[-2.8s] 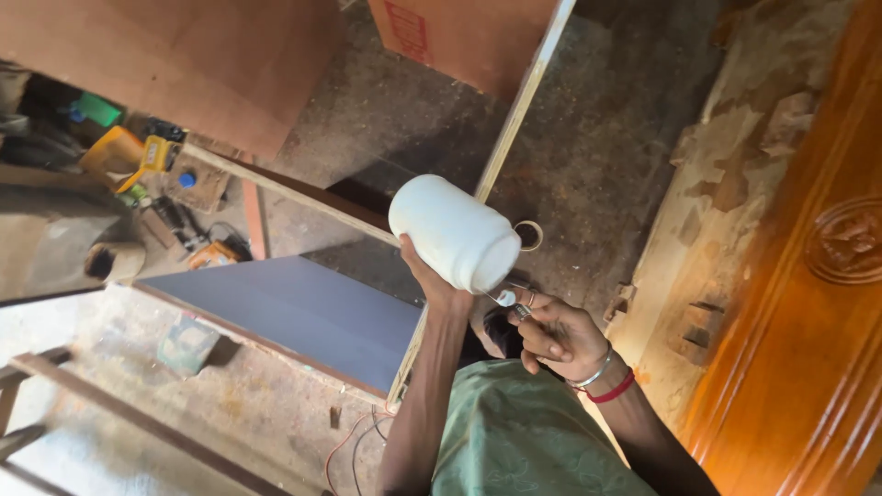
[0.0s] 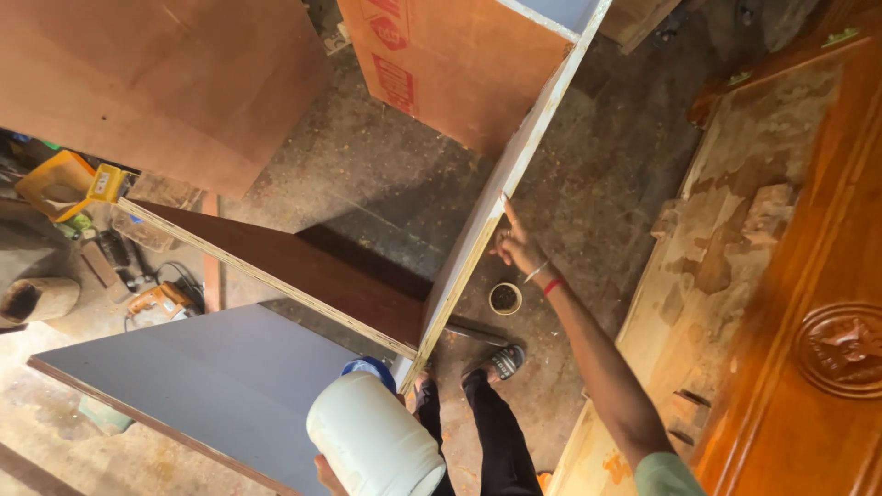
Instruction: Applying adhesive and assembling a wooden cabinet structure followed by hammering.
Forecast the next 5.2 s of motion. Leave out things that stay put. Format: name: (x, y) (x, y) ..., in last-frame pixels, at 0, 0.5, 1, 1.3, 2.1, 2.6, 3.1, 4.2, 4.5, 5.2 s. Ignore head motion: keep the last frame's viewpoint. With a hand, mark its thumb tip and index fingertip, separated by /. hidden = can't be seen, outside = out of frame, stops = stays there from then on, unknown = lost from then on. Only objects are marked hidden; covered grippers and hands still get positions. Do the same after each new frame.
white plastic glue jar with blue lid: hidden hidden (356, 466) (337, 456) (344, 428) (384, 426) (374, 444) outside outside outside
right hand: (502, 245)/(503, 200) (521, 225)/(520, 189) (494, 286)/(478, 244) (496, 278)/(489, 237) (464, 444)/(453, 415) outside (510, 416)/(494, 379) (476, 312)/(462, 281) (464, 320)/(456, 299) (440, 349)/(438, 308)

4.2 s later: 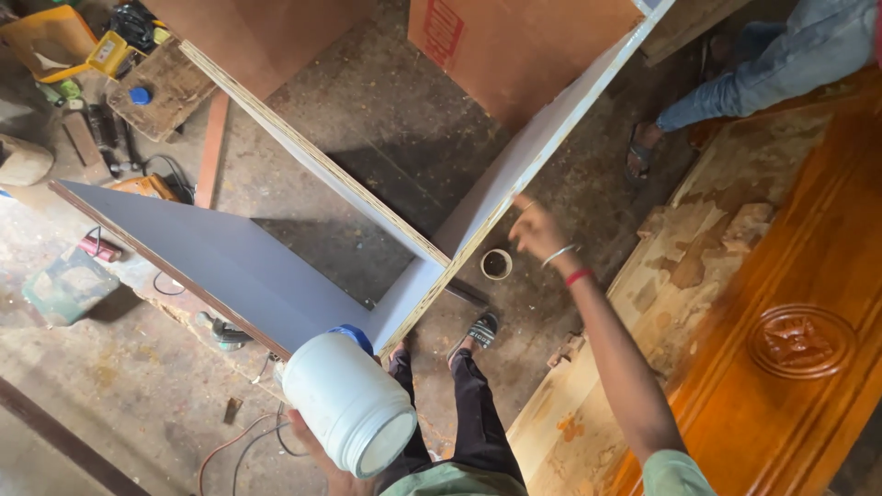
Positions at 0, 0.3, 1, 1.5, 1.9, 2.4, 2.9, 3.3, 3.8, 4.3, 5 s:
white plastic glue jar with blue lid: (349, 402) (355, 409) (364, 417) (349, 412) (354, 399) (370, 329) (363, 327) (382, 325) (380, 306) (331, 395) (323, 432)
left hand: (291, 412)/(330, 372) (298, 419)/(331, 380) (301, 423)/(347, 375) (287, 424)/(336, 377) (290, 417)/(342, 370) (302, 357)/(356, 306) (293, 347)/(350, 297) (320, 350)/(364, 301) (319, 319)/(363, 282) (267, 408)/(323, 362) (257, 446)/(309, 410)
right hand: (519, 225)/(512, 192) (501, 236)/(497, 214) (479, 252)/(485, 213) (486, 261)/(492, 220) (477, 271)/(474, 237) (437, 422)/(432, 400) (449, 453)/(420, 401) (424, 409)/(419, 388) (448, 432)/(428, 388) (476, 291)/(484, 242) (450, 354)/(440, 326)

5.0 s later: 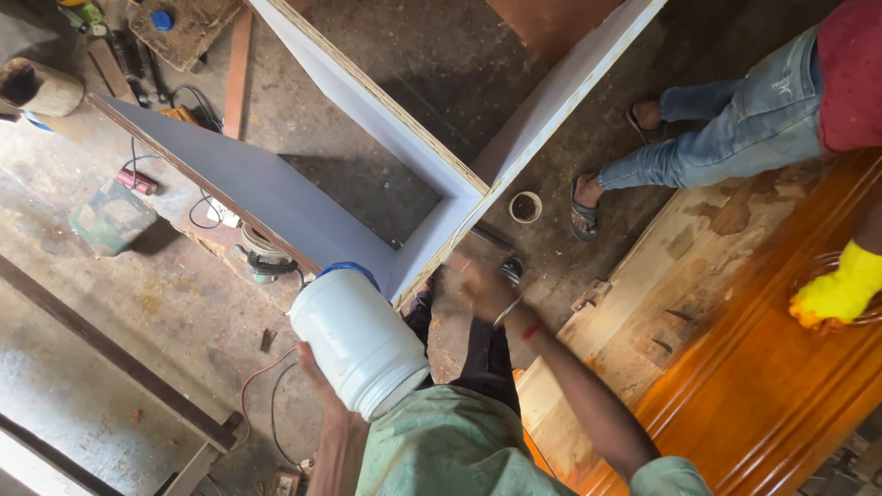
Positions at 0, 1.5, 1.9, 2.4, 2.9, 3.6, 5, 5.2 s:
white plastic glue jar with blue lid: (357, 342) (352, 363) (354, 367) (330, 375) (339, 380) (317, 391) (306, 417) (302, 441)
left hand: (299, 347)/(341, 324) (290, 379)/(333, 338) (292, 388)/(336, 346) (269, 402)/(311, 358) (278, 401)/(320, 362) (249, 423)/(294, 371) (246, 467)/(287, 395) outside/(285, 424)
right hand: (473, 282)/(465, 254) (485, 249)/(480, 213) (466, 283)/(445, 248) (483, 240)/(486, 195) (480, 257)/(483, 213) (439, 316)/(431, 269) (412, 317)/(413, 269) (417, 312)/(417, 267)

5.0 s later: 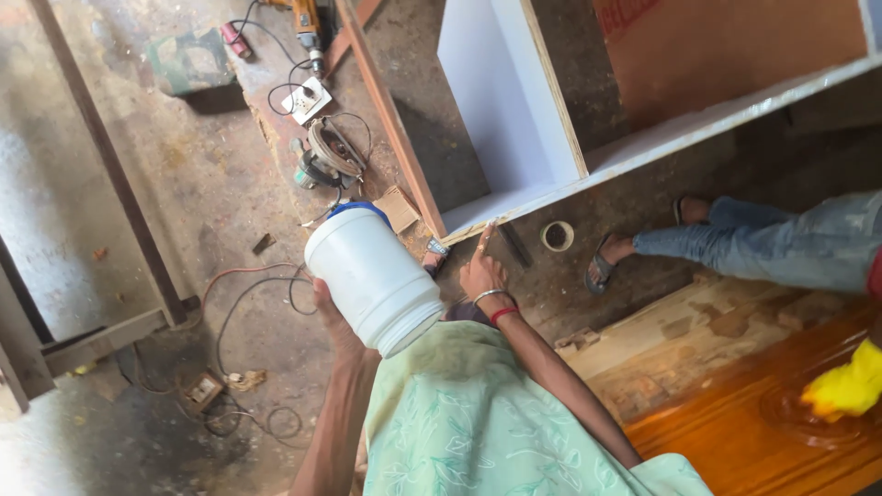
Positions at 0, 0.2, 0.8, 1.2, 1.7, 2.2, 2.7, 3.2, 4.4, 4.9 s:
white plastic glue jar with blue lid: (372, 280) (352, 300) (286, 435) (267, 454) (264, 406) (263, 310) (330, 262) (353, 210) (386, 182) (358, 196)
left hand: (314, 285)/(356, 256) (297, 319)/(335, 281) (236, 492)/(256, 414) outside/(236, 429) (202, 455)/(237, 372) (198, 339)/(230, 281) (245, 278)/(285, 231) (284, 219)/(343, 189) (325, 167)/(372, 146) (289, 186)/(344, 158)
right hand: (468, 263)/(495, 221) (468, 264)/(494, 224) (446, 220)/(443, 204) (484, 242)/(492, 202) (480, 261)/(489, 229) (513, 239)/(532, 202) (497, 261)/(500, 224) (403, 295)/(403, 266) (488, 316)/(501, 250) outside

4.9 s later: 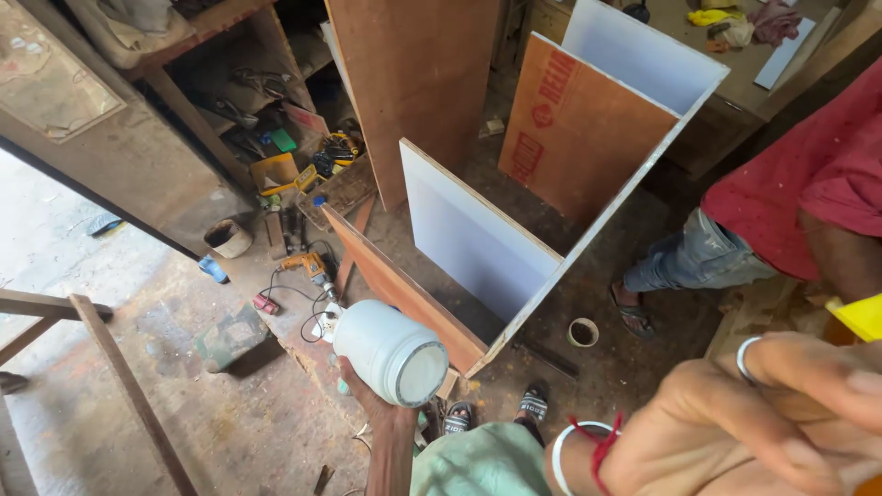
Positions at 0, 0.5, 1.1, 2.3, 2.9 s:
white plastic glue jar with blue lid: (390, 353) (390, 391) (322, 420) (349, 431) (349, 434)
left hand: (339, 360)/(372, 331) (321, 396)/(345, 359) (280, 434)/(300, 399) (308, 432)/(325, 413) (302, 439)/(327, 414)

